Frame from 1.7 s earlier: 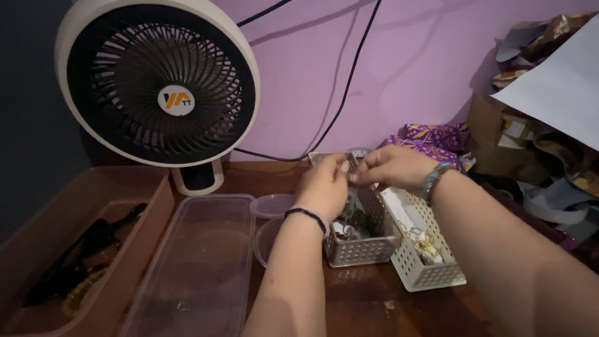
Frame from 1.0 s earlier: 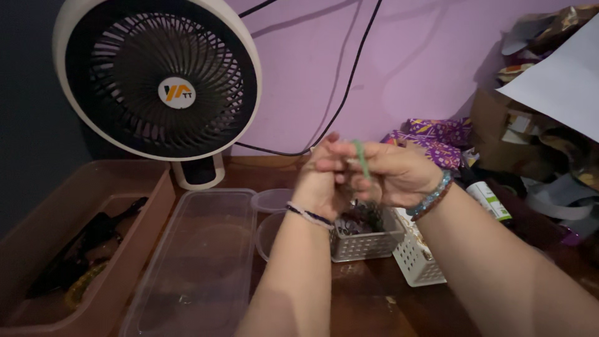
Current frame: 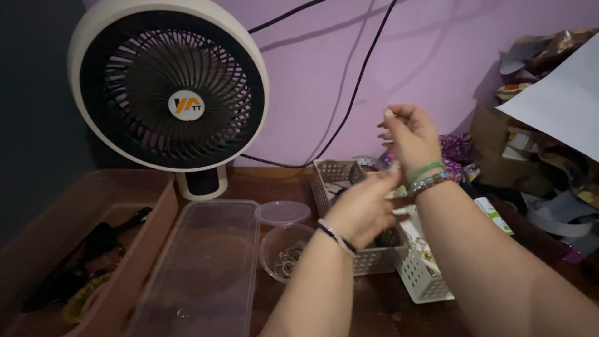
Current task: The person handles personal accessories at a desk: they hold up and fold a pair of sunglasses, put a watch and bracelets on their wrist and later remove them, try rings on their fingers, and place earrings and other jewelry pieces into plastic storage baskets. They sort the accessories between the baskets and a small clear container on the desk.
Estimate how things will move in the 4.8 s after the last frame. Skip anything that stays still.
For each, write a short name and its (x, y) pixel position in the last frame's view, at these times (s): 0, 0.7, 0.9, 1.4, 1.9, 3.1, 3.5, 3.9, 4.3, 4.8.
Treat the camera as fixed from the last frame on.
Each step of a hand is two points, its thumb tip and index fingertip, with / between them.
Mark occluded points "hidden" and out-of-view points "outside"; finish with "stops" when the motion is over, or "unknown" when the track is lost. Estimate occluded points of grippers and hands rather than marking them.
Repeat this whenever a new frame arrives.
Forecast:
brown bead bracelet: hidden hidden (360, 180) (354, 169) (351, 167) hidden hidden hidden hidden hidden
small gold ring: hidden hidden hidden hidden hidden hidden (404, 185) (409, 183) (404, 184) (422, 180)
left hand: (396, 170)/(406, 175) (354, 178)/(349, 177) (354, 176)/(353, 176) (332, 153)/(355, 156) (361, 162)/(349, 114) (396, 216)/(387, 213) (385, 165)/(391, 158) (385, 164)/(396, 159) (399, 170)/(389, 140) (398, 166)/(386, 135)
right hand: (386, 115)/(389, 110) (356, 225)/(355, 209) (360, 191)/(358, 194) (371, 164)/(354, 152) (344, 180)/(339, 188) (422, 237)/(417, 231) (408, 188)/(405, 194) (421, 192)/(401, 181) (414, 194)/(404, 183) (432, 184)/(415, 179)

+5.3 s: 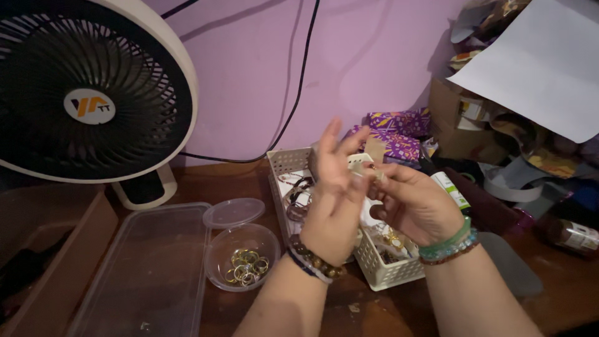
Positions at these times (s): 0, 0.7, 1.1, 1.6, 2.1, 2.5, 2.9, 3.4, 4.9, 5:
small gold ring: hidden hidden (384, 182) (368, 179) hidden hidden hidden hidden hidden hidden
small gold ring: hidden hidden hidden hidden hidden hidden hidden (346, 154) (372, 186) (382, 171)
left hand: (360, 170)/(336, 120) (385, 205)/(376, 158) (382, 186)/(368, 143) (335, 166)/(337, 130) (347, 166)/(353, 134) (320, 155)/(356, 139) (290, 151)/(343, 138) (307, 148)/(350, 135) (359, 178)/(360, 186) (356, 173)/(357, 183)
right hand: (384, 177)/(368, 174) (379, 236)/(383, 221) (376, 208)/(376, 194) (378, 188)/(373, 173) (376, 191)/(364, 174) (363, 218)/(355, 209) (370, 218)/(356, 205) (360, 162)/(350, 155) (383, 189)/(379, 182) (384, 180)/(384, 175)

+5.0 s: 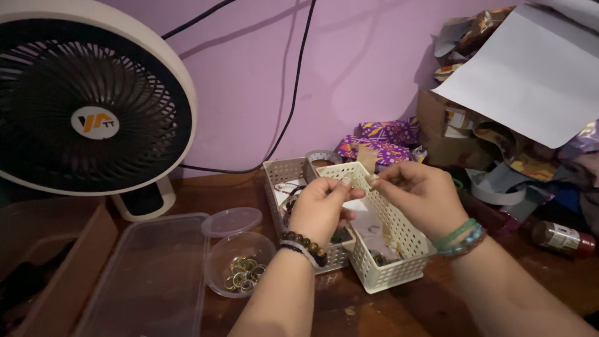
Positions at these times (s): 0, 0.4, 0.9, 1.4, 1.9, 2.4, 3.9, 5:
small gold ring: (373, 179) (358, 180) (363, 183) (350, 182) (352, 177) hidden hidden hidden
left hand: (349, 181)/(350, 190) (355, 181)/(353, 182) (355, 180)/(356, 181) (342, 175)/(345, 180) (342, 170)/(345, 174) (347, 173)/(349, 179) (355, 175)/(347, 160) (349, 173)/(345, 172)
right hand: (375, 187)/(375, 182) (362, 191)/(366, 182) (371, 186)/(371, 182) (355, 193)/(354, 184) (343, 213)/(335, 188) (369, 187)/(380, 139) (361, 224)/(364, 152) (376, 234)/(375, 226)

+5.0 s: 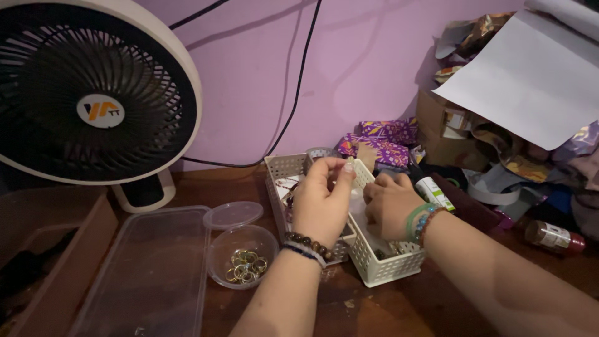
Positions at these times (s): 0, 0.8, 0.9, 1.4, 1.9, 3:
left hand: (351, 168)/(346, 167) (359, 185)/(355, 180) (360, 187)/(354, 182) (355, 174)/(363, 176) (352, 169)/(364, 172) (352, 175)/(358, 184)
right hand: (374, 230)/(373, 222) (372, 235)/(366, 228) (371, 236)/(367, 227) (366, 182)/(372, 175) (363, 194)/(378, 140) (372, 202)/(372, 144)

